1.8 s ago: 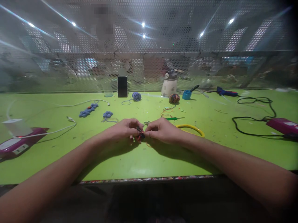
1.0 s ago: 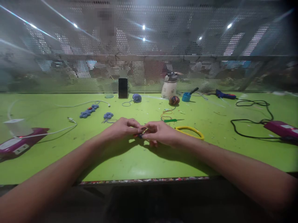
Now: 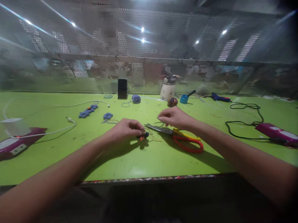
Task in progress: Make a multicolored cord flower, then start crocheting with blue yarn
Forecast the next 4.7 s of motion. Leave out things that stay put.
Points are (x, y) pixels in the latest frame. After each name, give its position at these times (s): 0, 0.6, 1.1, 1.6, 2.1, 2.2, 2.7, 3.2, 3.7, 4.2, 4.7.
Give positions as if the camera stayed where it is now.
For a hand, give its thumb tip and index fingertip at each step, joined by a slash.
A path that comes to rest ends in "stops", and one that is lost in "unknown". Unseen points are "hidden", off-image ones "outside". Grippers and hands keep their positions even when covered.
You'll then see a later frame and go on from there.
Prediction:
multicolored cord flower: (143, 136) (145, 136) (144, 136) (144, 138) (144, 142) (144, 142) (141, 148) (141, 148) (137, 146) (141, 122) (144, 123)
red and yellow scissors: (176, 135) (174, 135) (207, 144) (194, 151) (186, 151) (186, 151) (185, 152) (183, 136) (186, 132) stops
multicolored cord offcut: hidden hidden hidden hidden hidden hidden (144, 130) (139, 127) (138, 128) hidden hidden
left hand: (147, 133)/(145, 133) (146, 131)/(145, 134) (146, 131)/(145, 132) (147, 132)/(146, 135) (148, 137)/(148, 138) (148, 137)/(149, 138) (146, 131)/(145, 134) (134, 123)/(134, 123) (135, 122)/(137, 121) (140, 121)/(141, 119) (142, 124)/(140, 124)
right hand: (160, 120)/(159, 122) (185, 142)/(172, 129) (206, 148)/(193, 135) (188, 161)/(184, 152) (182, 162)/(179, 149) (181, 163)/(179, 150) (177, 162)/(178, 151) (185, 140)/(180, 131) (142, 145)/(136, 147) (141, 124)/(142, 125) (145, 122)/(144, 126)

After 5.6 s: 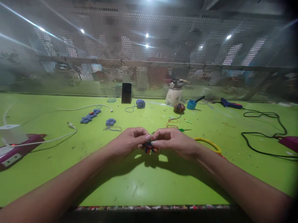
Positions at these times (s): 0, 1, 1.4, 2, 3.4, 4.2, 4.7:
multicolored cord flower: (149, 147) (152, 138) (150, 136) (150, 140) (148, 139) (148, 135) (136, 121)
left hand: (153, 137)/(151, 142) (152, 144)/(150, 138) (149, 142)/(148, 135) (150, 137)/(150, 139) (151, 138)/(150, 139) (150, 139)/(150, 136) (136, 126)/(137, 118)
right hand: (152, 147)/(152, 146) (156, 138)/(153, 134) (152, 142)/(150, 133) (150, 135)/(148, 133) (148, 142)/(150, 146) (148, 140)/(150, 145) (147, 138)/(147, 143)

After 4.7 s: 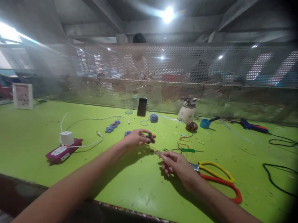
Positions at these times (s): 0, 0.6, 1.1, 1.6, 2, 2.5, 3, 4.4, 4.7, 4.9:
multicolored cord flower: (151, 137) (133, 129) stops
blue yarn strand: (144, 123) (144, 123) (144, 123) (144, 123) (144, 123) (144, 123) (144, 123) hidden (156, 126) (159, 135)
left hand: (151, 142)/(152, 134) (133, 125)/(132, 124) (129, 136)/(129, 132) (126, 134)/(126, 130) (129, 130)/(131, 128) (158, 153)/(160, 152) (153, 144)/(160, 144) (151, 146)/(155, 147) (151, 145)/(155, 145) (152, 143)/(155, 143)
right hand: (160, 155)/(160, 159) (160, 170)/(158, 176) (158, 172)/(157, 178) (158, 173)/(157, 179) (158, 171)/(160, 179) (164, 156)/(161, 160) (167, 151)/(163, 150) unknown

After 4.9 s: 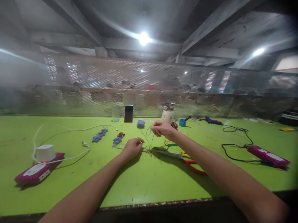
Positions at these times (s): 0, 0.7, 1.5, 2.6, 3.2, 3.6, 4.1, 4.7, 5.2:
blue yarn strand: (149, 134) (155, 147) (156, 148) (155, 151) (153, 145) (157, 146) (159, 141) (156, 146) (155, 147)
left hand: (143, 145)/(146, 144) (159, 148)/(153, 155) (146, 136)/(149, 141) (144, 130)/(143, 133) (142, 134)/(143, 139) (141, 140)/(142, 132) (157, 144)/(157, 150) (154, 142)/(155, 144) (151, 145)/(153, 141)
right hand: (149, 128)/(153, 131) (155, 150)/(155, 151) (166, 133)/(164, 126) (156, 151)/(154, 155) (163, 149)/(163, 152) (161, 145)/(160, 149) (162, 141)/(161, 145) (153, 157)/(155, 161) (154, 158)/(154, 162)

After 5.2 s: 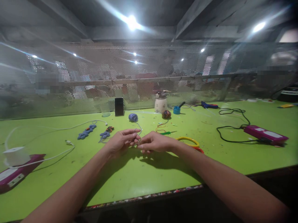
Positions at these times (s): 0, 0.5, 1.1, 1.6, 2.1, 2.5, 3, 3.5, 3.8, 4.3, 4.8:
green crochet hook: (166, 133) hidden hidden hidden (166, 114) (152, 130) (154, 126) (150, 133) (152, 127) (166, 117) (161, 135)
blue yarn strand: (139, 137) (139, 134) (135, 136) (124, 139) (135, 135) (139, 132) (139, 132) (140, 132) (143, 133) (147, 126) (135, 131)
left hand: (137, 135)/(140, 131) (136, 136)/(139, 130) (131, 129)/(132, 126) (122, 122)/(121, 118) (130, 131)/(132, 126) (134, 135)/(137, 131) (136, 135)/(139, 129) (141, 140)/(146, 133) (141, 140)/(146, 133) (138, 133)/(137, 145) (123, 124)/(119, 114)
right hand: (139, 149)/(141, 153) (156, 131)/(158, 135) (168, 134)/(164, 134) (169, 136)/(164, 135) (163, 114)/(165, 120) (149, 133)/(145, 131) (149, 129)/(147, 132) (141, 138)/(141, 136) (146, 134)/(149, 132) (158, 121)/(163, 120) (156, 145)/(157, 143)

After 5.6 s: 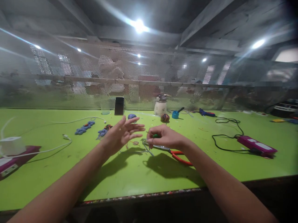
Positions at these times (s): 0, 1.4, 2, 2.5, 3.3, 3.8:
green crochet hook: (156, 136) (154, 132) (151, 133) (149, 137) (150, 134) (150, 134)
blue yarn strand: (144, 135) (142, 139) (138, 140) (138, 138) (140, 141) (140, 141)
left hand: (127, 116)/(140, 119) (139, 133)/(142, 135) (139, 133)/(141, 137) (140, 137)/(142, 135) (142, 137)/(145, 142) (142, 138)/(145, 139)
right hand: (148, 143)/(150, 145) (146, 139)/(147, 140) (140, 137)/(143, 138) (141, 137)/(141, 141) (143, 135)/(143, 139) (144, 135)/(143, 138)

